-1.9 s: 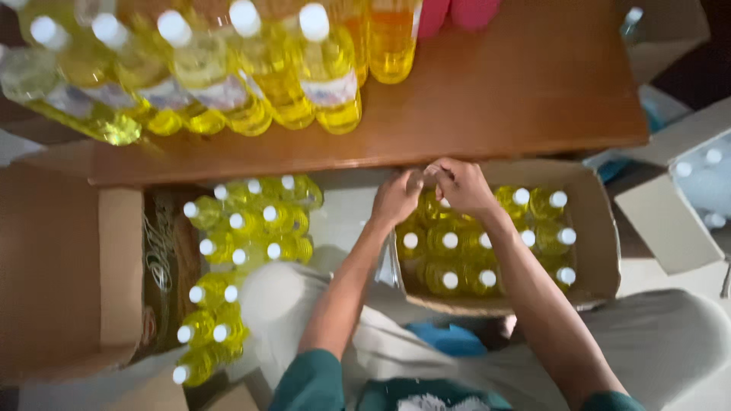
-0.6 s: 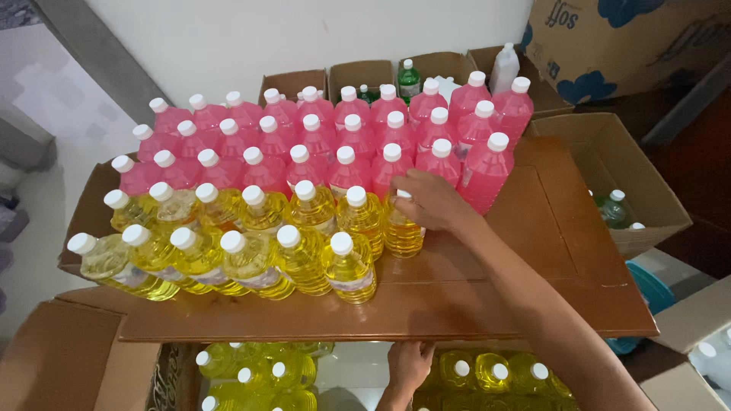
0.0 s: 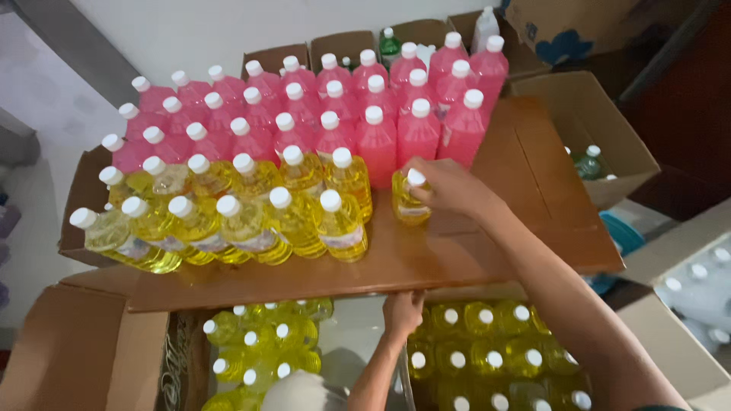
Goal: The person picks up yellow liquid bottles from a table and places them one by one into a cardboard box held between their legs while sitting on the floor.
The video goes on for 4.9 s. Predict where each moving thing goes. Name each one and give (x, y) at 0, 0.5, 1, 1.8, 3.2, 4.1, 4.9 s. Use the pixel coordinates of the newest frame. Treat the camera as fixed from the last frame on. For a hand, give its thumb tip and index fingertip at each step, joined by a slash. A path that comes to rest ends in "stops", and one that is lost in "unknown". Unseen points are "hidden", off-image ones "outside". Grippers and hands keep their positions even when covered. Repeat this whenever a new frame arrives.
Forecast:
yellow liquid bottle with white cap: (411, 198) (455, 232) (465, 363) (427, 405) (422, 407) (418, 393) (420, 399)
left hand: (423, 293)/(422, 293) (418, 304)/(415, 293) (406, 338)/(396, 299) (404, 361)/(395, 323) stops
right hand: (416, 191)/(409, 175) (465, 206)/(475, 197) (470, 338)/(482, 331) (434, 396)/(438, 381) (424, 392)/(435, 385) (424, 396)/(421, 379) (416, 401)/(417, 388)

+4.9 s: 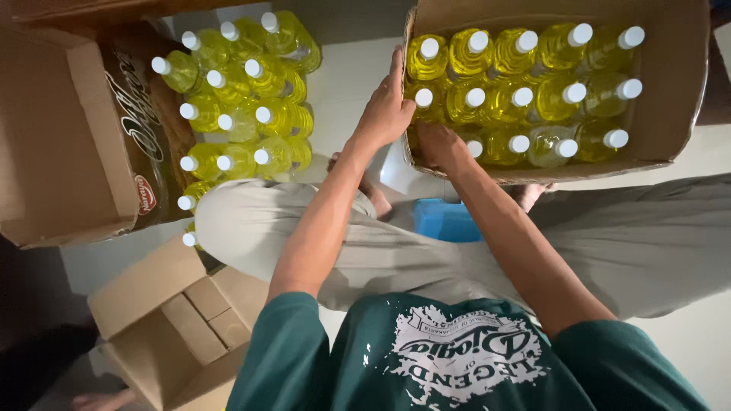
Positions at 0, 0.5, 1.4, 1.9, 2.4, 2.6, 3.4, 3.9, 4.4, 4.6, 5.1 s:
yellow liquid bottle with white cap: outside outside outside outside outside outside outside outside outside outside (477, 53)
left hand: (409, 96)/(399, 45) (407, 100)/(398, 47) (409, 102)/(399, 43) (405, 104)/(403, 41) (408, 72)/(406, 23) (415, 47)/(410, 7) (430, 26)/outside (427, 28)/outside (429, 33)/(425, 33) (420, 37)/(422, 4) (423, 39)/outside
right hand: (418, 149)/(420, 137) (419, 148)/(424, 137) (420, 145)/(416, 150) (414, 148)/(413, 142) (422, 127)/(427, 113) (427, 90)/(433, 88) outside outside outside outside outside/(518, 0)

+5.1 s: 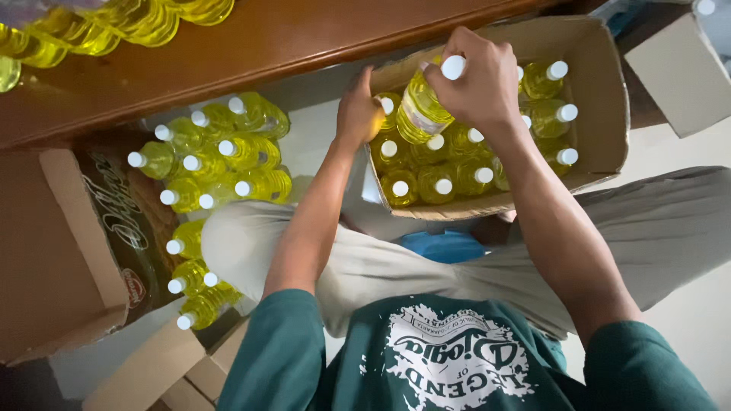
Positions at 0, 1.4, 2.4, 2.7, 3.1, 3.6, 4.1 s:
yellow liquid bottle with white cap: (426, 106) (410, 102) (407, 98) (406, 102) (411, 100) (395, 107) (393, 90)
left hand: (377, 98)/(370, 66) (374, 100)/(376, 69) (372, 82)/(372, 64) (372, 78)/(369, 63) (368, 74)/(362, 67) (365, 86)/(360, 73) (309, 34)/(303, 24)
right hand: (426, 65)/(449, 64) (410, 66)/(425, 45) (397, 86)/(420, 55) (390, 96)/(421, 47) (401, 90)/(434, 48) (369, 59)/(377, 44) outside

